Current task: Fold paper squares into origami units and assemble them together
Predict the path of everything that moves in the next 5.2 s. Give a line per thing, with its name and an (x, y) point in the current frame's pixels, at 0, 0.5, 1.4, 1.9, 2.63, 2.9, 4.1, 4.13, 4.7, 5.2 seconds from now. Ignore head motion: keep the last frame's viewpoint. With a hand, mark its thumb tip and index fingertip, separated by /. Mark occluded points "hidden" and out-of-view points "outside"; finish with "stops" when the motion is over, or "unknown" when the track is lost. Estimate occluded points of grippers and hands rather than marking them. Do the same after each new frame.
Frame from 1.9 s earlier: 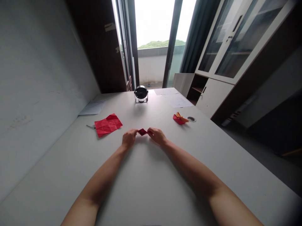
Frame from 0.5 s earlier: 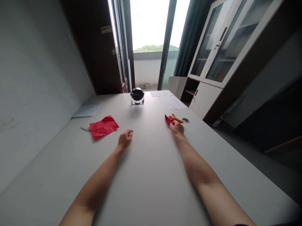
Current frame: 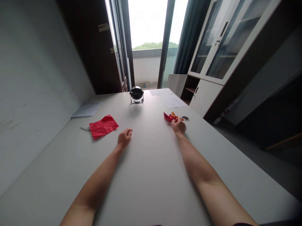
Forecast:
creased red paper square: (103, 127) (103, 127) (105, 125) (132, 124) (139, 127) (141, 129) (142, 137) (142, 137) (142, 137) (141, 139)
left hand: (131, 132)/(133, 131) (117, 129)/(118, 129) (120, 132)/(119, 127) (138, 138)/(140, 133) (138, 137)/(139, 132) (140, 138)/(142, 136) (138, 139)/(140, 133) (139, 139)/(140, 133) (140, 141)/(139, 133) (138, 139)/(137, 134)
right hand: (174, 120)/(176, 121) (174, 119)/(175, 120) (171, 120)/(171, 121) (171, 120)/(171, 121) (166, 121)/(166, 122) (164, 121)/(164, 122) (146, 136)/(144, 132) (146, 136)/(144, 132) (144, 137)/(143, 130) (144, 140)/(142, 132)

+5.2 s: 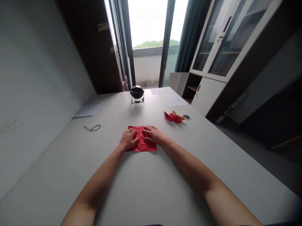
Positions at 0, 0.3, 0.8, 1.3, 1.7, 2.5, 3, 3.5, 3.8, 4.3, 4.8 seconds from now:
left hand: (138, 138)/(137, 133) (138, 138)/(136, 130) (135, 136)/(133, 129) (132, 134)/(130, 129) (131, 133)/(129, 128) (131, 134)/(131, 129) (132, 133)/(131, 129) (131, 133)/(131, 129) (131, 133)/(131, 129) (139, 139)/(141, 134) (141, 141)/(141, 132)
right hand: (145, 139)/(142, 131) (144, 139)/(141, 132) (143, 140)/(141, 132) (143, 140)/(141, 132) (143, 141)/(141, 132) (139, 142)/(136, 137) (142, 139)/(139, 133) (144, 136)/(142, 131) (146, 133)/(144, 129) stops

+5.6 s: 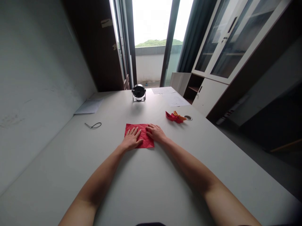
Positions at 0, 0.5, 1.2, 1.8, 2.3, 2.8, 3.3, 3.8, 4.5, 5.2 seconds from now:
left hand: (143, 140)/(142, 130) (142, 140)/(143, 132) (142, 142)/(150, 145) (142, 139)/(147, 139) (137, 138)/(140, 130) (139, 137)/(139, 131) (134, 132)/(135, 131) (132, 129)/(132, 125) (130, 129)/(131, 124) (138, 136)/(138, 133)
right hand: (147, 133)/(145, 128) (149, 130)/(146, 128) (150, 130)/(146, 127) (149, 131)/(146, 128) (146, 136)/(144, 129) (145, 137)/(144, 131) (148, 131)/(147, 132) (152, 125)/(150, 127) (151, 127)/(149, 125) (150, 128)/(147, 127)

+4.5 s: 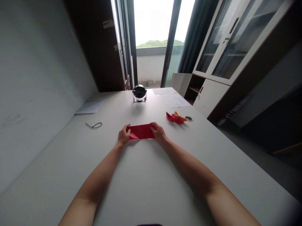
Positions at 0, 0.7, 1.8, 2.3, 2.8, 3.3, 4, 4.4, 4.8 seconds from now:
left hand: (130, 130)/(131, 124) (138, 136)/(138, 133) (140, 138)/(142, 135) (140, 137)/(142, 134) (139, 137)/(141, 132) (138, 136)/(140, 132) (135, 134)/(137, 130) stops
right hand: (152, 127)/(150, 125) (151, 129)/(148, 128) (147, 132)/(146, 132) stops

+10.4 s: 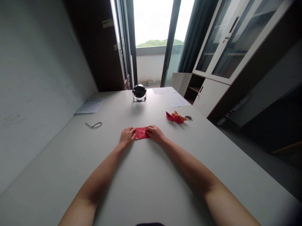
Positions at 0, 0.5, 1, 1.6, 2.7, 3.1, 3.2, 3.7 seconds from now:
left hand: (135, 134)/(137, 130) (135, 134)/(137, 130) (135, 134)/(137, 130) (135, 134)/(136, 130) (132, 132)/(128, 127) (133, 132)/(131, 129) (132, 132)/(132, 129) (132, 130)/(133, 124)
right hand: (147, 132)/(146, 133) (148, 132)/(146, 133) (148, 132)/(146, 133) (149, 130)/(148, 129) (147, 132)/(146, 130) (147, 132)/(145, 130) (147, 132)/(146, 129) (151, 125)/(152, 119)

